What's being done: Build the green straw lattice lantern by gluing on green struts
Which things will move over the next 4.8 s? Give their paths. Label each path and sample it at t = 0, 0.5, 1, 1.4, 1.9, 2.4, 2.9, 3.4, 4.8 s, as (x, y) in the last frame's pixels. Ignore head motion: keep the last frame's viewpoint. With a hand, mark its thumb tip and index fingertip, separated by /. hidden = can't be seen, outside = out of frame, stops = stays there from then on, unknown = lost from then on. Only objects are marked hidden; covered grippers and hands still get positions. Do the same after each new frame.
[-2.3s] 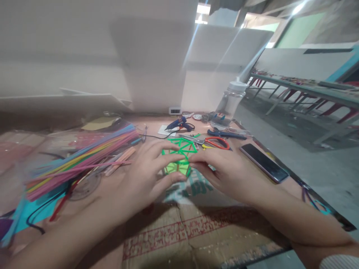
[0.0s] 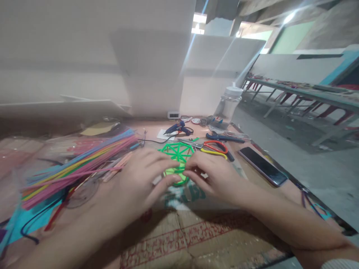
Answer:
blue hot glue gun: (176, 128) (176, 128) (178, 127) (186, 124) (210, 141) (210, 152) stops
left hand: (175, 173)/(177, 165) (168, 165)/(161, 168) (170, 173)/(170, 173) (174, 173)/(172, 175) (172, 174)/(170, 174) (173, 176)/(169, 176) stops
right hand: (186, 171)/(187, 173) (197, 143)/(200, 147) (180, 134)/(180, 127) (184, 131)/(187, 131) (203, 154)/(205, 154) (202, 163)/(203, 161) (202, 164)/(208, 162) (200, 164)/(202, 160) (202, 167)/(200, 158)

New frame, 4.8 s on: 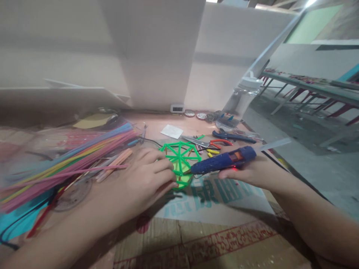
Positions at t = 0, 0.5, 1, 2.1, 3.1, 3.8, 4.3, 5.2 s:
blue hot glue gun: (225, 161) (232, 151) (206, 123) (180, 122) stops
right hand: (213, 176)/(209, 162) (224, 163)/(217, 150) (202, 130)/(200, 130) (185, 126)/(186, 122) (196, 179)/(191, 175) (194, 179)/(187, 174) (195, 173)/(186, 176) (195, 171)/(193, 169)

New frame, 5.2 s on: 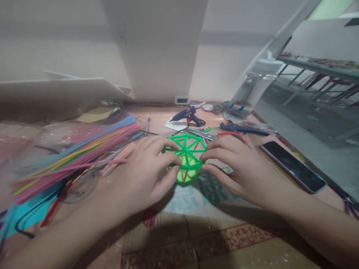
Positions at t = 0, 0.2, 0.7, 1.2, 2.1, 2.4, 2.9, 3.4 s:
left hand: (177, 164)/(180, 167) (177, 165)/(180, 167) (177, 166)/(180, 166) (177, 166)/(180, 166) (178, 165)/(180, 166) (171, 162)/(176, 162) (162, 156)/(170, 158) (162, 156)/(171, 159)
right hand: (204, 166)/(201, 164) (202, 167)/(202, 168) (202, 167)/(202, 164) (202, 167)/(196, 165) (199, 169)/(192, 171) (210, 154)/(210, 149) (198, 126)/(199, 113) (191, 122)/(192, 123)

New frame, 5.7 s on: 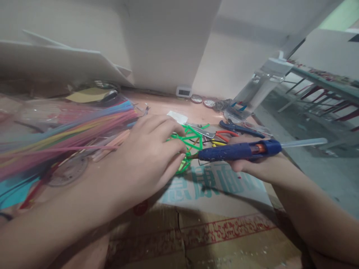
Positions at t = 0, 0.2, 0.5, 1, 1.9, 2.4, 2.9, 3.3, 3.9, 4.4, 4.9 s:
blue hot glue gun: (241, 151) (241, 151) (244, 149) (244, 151) (244, 150) (244, 149) (255, 135) (233, 100) (189, 109) stops
right hand: (230, 170)/(222, 158) (229, 169)/(221, 159) (226, 169)/(234, 162) (228, 170)/(233, 163) (223, 166)/(231, 159) (231, 167)/(223, 152) (237, 147)/(232, 149) (218, 110)/(217, 111) (189, 115)/(192, 113) (221, 147)/(219, 152) (181, 173)/(181, 171)

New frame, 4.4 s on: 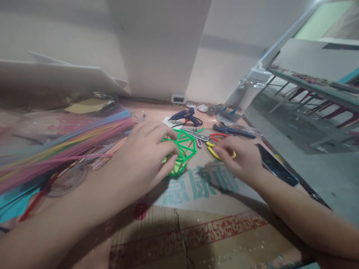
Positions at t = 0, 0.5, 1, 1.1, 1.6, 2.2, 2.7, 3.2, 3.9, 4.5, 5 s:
left hand: (177, 154)/(173, 158) (176, 153)/(172, 157) (177, 155)/(173, 159) (177, 156)/(173, 160) (178, 156)/(174, 162) (169, 155)/(166, 149) (174, 154)/(171, 154) (173, 154)/(171, 154) (173, 152)/(173, 151) (175, 152)/(171, 153) (171, 150)/(170, 153)
right hand: (213, 148)/(213, 153) (178, 175)/(179, 174) (179, 171)/(176, 173) (179, 171)/(175, 173) (178, 172)/(175, 175) (186, 164)/(186, 165) (192, 152)/(187, 151) (189, 155)/(183, 154) (191, 158)/(184, 155) (191, 158)/(188, 153) (193, 156)/(195, 135)

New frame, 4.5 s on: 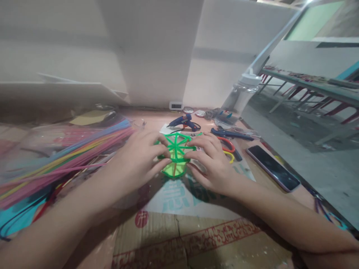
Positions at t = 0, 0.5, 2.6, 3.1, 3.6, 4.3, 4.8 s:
left hand: (172, 159)/(168, 159) (169, 157)/(168, 160) (155, 144)/(164, 133) (171, 177)/(166, 133) (172, 172)/(175, 126) (166, 170)/(174, 129) (171, 172)/(174, 129)
right hand: (188, 163)/(185, 159) (190, 161)/(190, 142) outside (191, 153)/(187, 150) (195, 167)/(191, 169) (200, 168)/(193, 170) (191, 165)/(188, 169)

